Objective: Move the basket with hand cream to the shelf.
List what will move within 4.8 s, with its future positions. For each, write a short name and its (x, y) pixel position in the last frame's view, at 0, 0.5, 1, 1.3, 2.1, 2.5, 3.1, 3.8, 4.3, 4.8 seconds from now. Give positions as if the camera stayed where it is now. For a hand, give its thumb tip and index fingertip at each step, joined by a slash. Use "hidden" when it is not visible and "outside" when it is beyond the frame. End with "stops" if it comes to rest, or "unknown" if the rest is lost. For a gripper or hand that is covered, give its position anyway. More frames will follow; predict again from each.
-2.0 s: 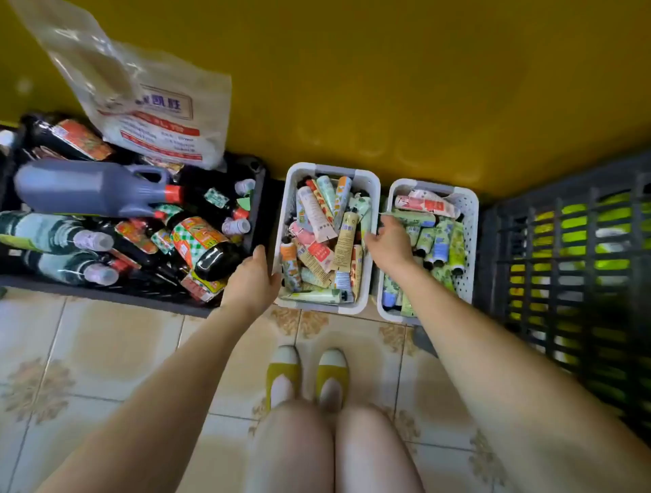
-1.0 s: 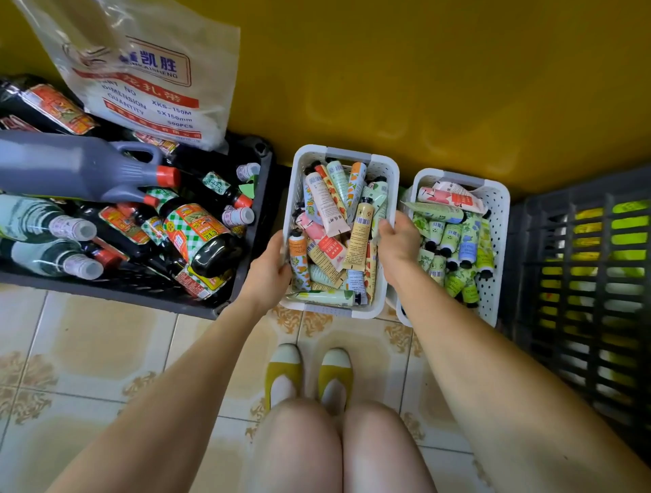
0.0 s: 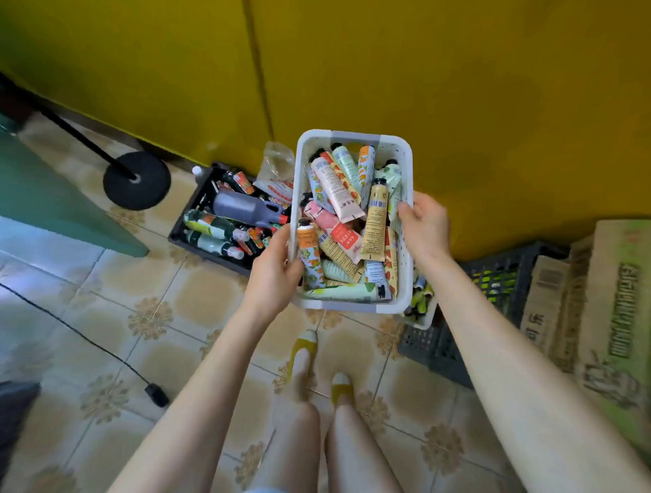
white basket of multicolored hand creams: (351, 222) (323, 304) outside outside hidden hidden hidden hidden hidden hidden
left hand: (300, 254)/(300, 223) (267, 385)/(259, 341) outside unknown
right hand: (402, 201)/(398, 206) (382, 233)/(368, 237) (180, 467)/(175, 456) outside unknown

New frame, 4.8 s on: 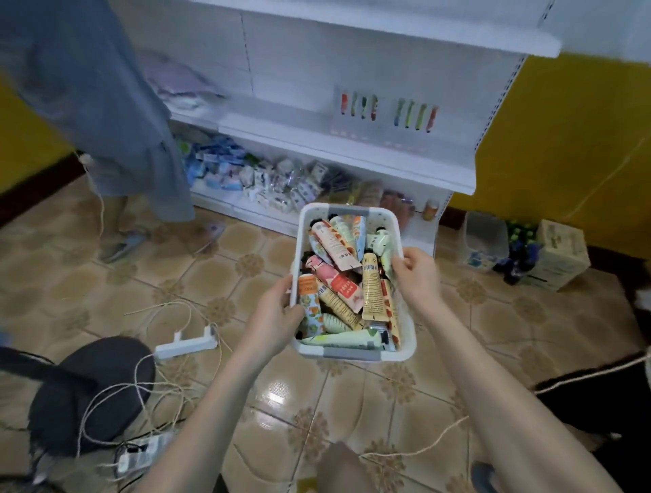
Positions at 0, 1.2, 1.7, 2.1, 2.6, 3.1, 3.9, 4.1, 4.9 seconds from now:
white basket of multicolored hand creams: (352, 283) (274, 100) (278, 86) (280, 80) (269, 76) (283, 89) (291, 101) (293, 101) (292, 94)
left hand: (296, 305)/(308, 276) (253, 131)/(263, 123) (263, 117)/(273, 109) (264, 110)/(274, 104) (258, 106)/(267, 99) (271, 110)/(278, 107) (280, 115)/(286, 114) (281, 114)/(287, 113) (281, 107)/(281, 107)
right hand: (395, 252)/(388, 260) (318, 118)/(317, 125) (323, 115)/(320, 120) (321, 107)/(320, 114) (307, 106)/(306, 113) (313, 111)/(311, 115) (320, 114)/(317, 114) (321, 113)/(318, 116) (320, 111)/(327, 113)

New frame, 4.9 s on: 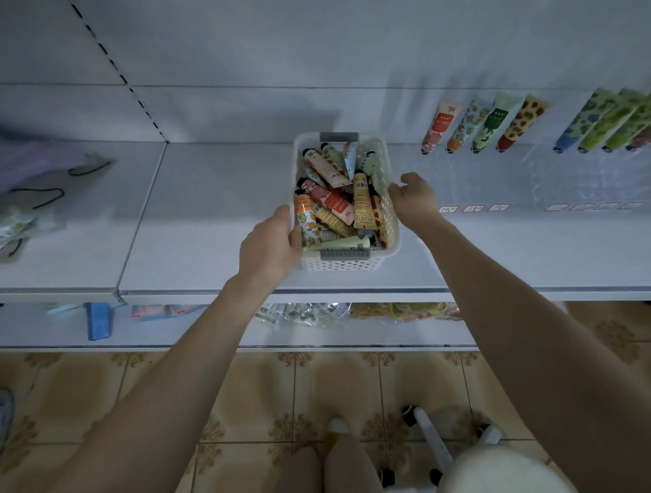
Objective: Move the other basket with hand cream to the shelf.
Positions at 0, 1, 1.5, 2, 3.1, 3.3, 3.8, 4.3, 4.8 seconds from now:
white basket of multicolored hand creams: (344, 200) (505, 337) hidden hidden hidden hidden hidden hidden hidden
right hand: (394, 182)/(403, 173) outside unknown

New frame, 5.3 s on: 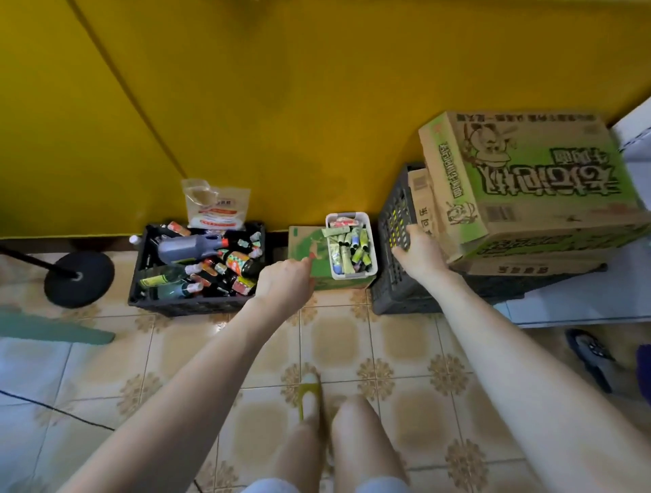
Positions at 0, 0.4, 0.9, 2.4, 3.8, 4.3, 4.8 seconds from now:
white basket of green hand creams: (351, 245) (351, 245) (351, 245) (336, 224) (244, 171) (84, 360) outside
left hand: (312, 269)/(305, 255) (326, 240)/(315, 228) (328, 255)/(320, 244) (308, 235)/(308, 237) (192, 206)/(196, 198) (6, 480)/(4, 471) outside
right hand: (396, 244)/(407, 231) (382, 220)/(391, 206) (369, 240)/(378, 225) (360, 221)/(359, 210) (279, 140)/(272, 127) (117, 287)/(104, 265) outside

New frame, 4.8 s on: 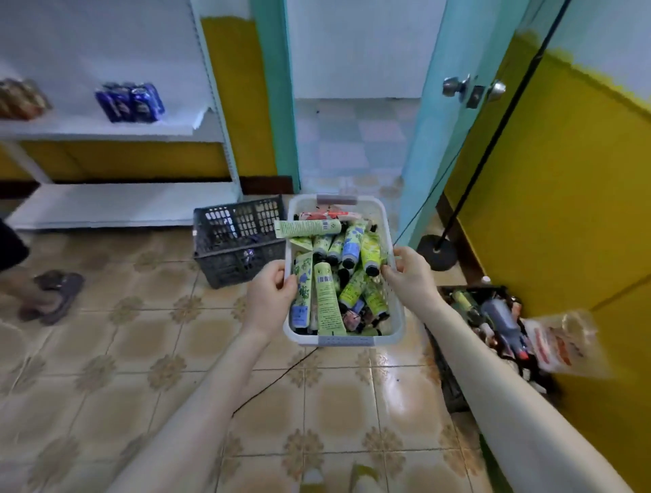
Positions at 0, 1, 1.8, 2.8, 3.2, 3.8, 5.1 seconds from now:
white basket of green hand creams: (342, 270) (42, 299) outside outside outside outside outside
left hand: (292, 276)/(300, 271) outside outside outside outside outside outside
right hand: (382, 262)/(383, 253) (79, 255)/(71, 257) outside outside outside outside outside

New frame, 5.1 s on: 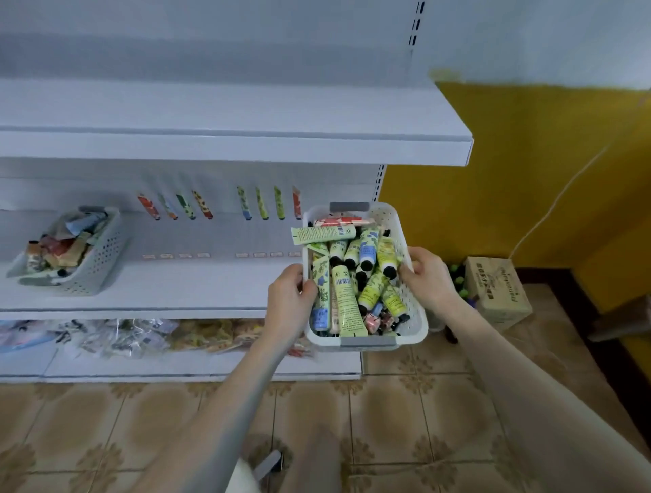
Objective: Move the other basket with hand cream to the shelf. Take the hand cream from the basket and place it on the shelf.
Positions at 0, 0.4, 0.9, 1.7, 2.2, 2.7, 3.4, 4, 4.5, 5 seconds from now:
white basket of green hand creams: (362, 276) (364, 251) (351, 254) (340, 270) stops
green and blue hand cream tube: (368, 248) (368, 248) (368, 248) (368, 248) (368, 248) (368, 248) (364, 247) (354, 246) (357, 247) (363, 247)
pale green hand cream tube: (323, 234) (323, 234) (323, 234) (323, 234) (323, 234) (333, 224) (344, 229) hidden hidden hidden
left hand: (306, 276)/(306, 283) (316, 252)/(316, 260) (314, 253)/(313, 260) (314, 255)/(306, 266) (313, 250)/(307, 258) (324, 229)/(319, 221) (333, 245)/(334, 227) (340, 256)/(333, 246) (335, 252)/(332, 246) (341, 262)/(331, 247)
right hand: (400, 260)/(397, 251) (398, 241)/(392, 238) (375, 248)/(374, 243) (364, 250)/(367, 243) (361, 246)/(365, 239) (363, 225)/(364, 224) (344, 239)/(352, 238) (357, 251)/(364, 247) (359, 254)/(366, 248) (365, 256)/(372, 248)

